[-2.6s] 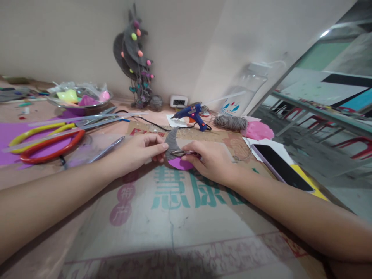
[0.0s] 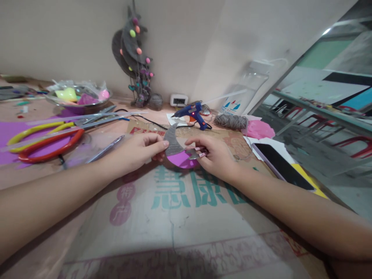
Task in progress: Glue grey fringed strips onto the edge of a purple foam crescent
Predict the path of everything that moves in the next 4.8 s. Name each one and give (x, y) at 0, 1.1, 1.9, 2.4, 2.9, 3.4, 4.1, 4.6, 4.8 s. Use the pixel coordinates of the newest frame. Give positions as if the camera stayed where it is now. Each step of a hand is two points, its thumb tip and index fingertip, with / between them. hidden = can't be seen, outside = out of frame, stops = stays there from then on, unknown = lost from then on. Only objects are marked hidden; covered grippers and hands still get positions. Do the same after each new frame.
small metal thread snips: (196, 154) (187, 154) (188, 152) (186, 155) (186, 155) (192, 152) (194, 152) (186, 144) (187, 145)
left hand: (171, 144)/(164, 156) (171, 143)/(164, 156) (170, 143)/(165, 155) (172, 145)/(164, 157) (172, 145)/(164, 156) (171, 141)/(165, 153) (172, 148)/(167, 157) (175, 154)/(171, 158) (175, 155)/(174, 158)
right hand: (191, 152)/(187, 147) (185, 154)/(186, 154) (185, 155)/(186, 151) (184, 156)/(185, 155) (185, 155)/(186, 154) (183, 157)/(187, 148) (187, 154)/(187, 148) (186, 149)/(185, 140) (187, 148)/(185, 139)

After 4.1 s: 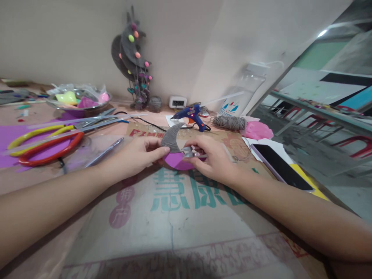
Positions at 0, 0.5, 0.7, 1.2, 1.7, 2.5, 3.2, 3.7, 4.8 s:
small metal thread snips: (193, 153) (185, 146) (186, 146) (186, 149) (187, 150) (187, 149) (185, 146) (195, 161) (187, 150)
left hand: (171, 150)/(166, 159) (174, 156)/(169, 160) (174, 157)/(173, 160) (171, 154)/(166, 156) (172, 155)/(164, 157) (171, 155)/(166, 156) (172, 155)/(166, 156) (174, 155)/(171, 158) (170, 153)/(165, 164)
right hand: (186, 156)/(186, 150) (185, 151)/(184, 142) (186, 150)/(184, 141) (184, 152)/(184, 147) (184, 153)/(182, 149) (184, 154)/(183, 147) (186, 151)/(183, 144) (189, 158)/(185, 160) (186, 154)/(183, 146)

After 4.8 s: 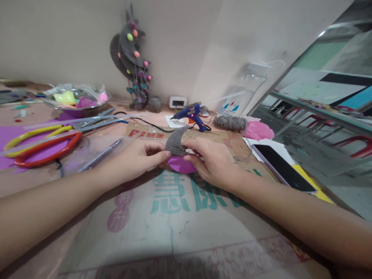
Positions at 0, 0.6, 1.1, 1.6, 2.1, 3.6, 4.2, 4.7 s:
small metal thread snips: (187, 151) (183, 152) (183, 152) (183, 152) (183, 153) (194, 153) (196, 159) (192, 152)
left hand: (170, 154)/(165, 165) (170, 156)/(163, 168) (170, 156)/(163, 168) (171, 155)/(163, 168) (171, 158)/(167, 170) (173, 154)/(164, 165) (170, 146)/(166, 163) (172, 148)/(165, 159)
right hand: (187, 155)/(183, 147) (187, 154)/(183, 149) (187, 153)/(183, 150) (185, 156)/(184, 148) (183, 155)/(184, 149) (195, 154)/(187, 154) (196, 161)/(188, 164) (187, 160)/(185, 147)

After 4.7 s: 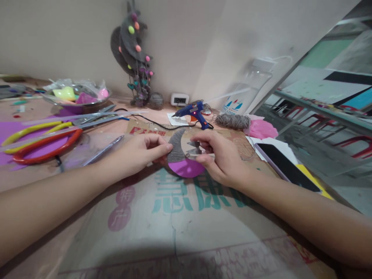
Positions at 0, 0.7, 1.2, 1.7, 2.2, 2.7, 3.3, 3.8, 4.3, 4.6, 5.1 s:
small metal thread snips: (195, 150) (185, 154) stops
right hand: (190, 158)/(188, 145) (191, 155)/(187, 152) (189, 156)/(188, 154) (189, 157)/(187, 153) (189, 157)/(189, 154) (188, 156)/(188, 154) stops

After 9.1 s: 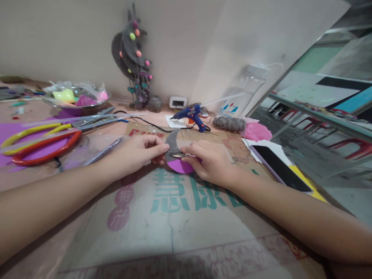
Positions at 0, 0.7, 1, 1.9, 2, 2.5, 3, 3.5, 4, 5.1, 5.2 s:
small metal thread snips: (183, 155) (182, 155) (182, 154) (182, 155) (182, 155) (185, 152) (183, 156) (182, 156) (183, 155) (190, 143) (194, 139)
right hand: (186, 156)/(181, 153) (186, 157)/(183, 152) (186, 156)/(182, 153) (185, 156)/(181, 152) (186, 156)/(181, 152) (189, 155)/(185, 149) (188, 157)/(183, 154) (186, 157)/(182, 154) (187, 157)/(182, 154) (191, 148)/(189, 140) (193, 145)/(191, 137)

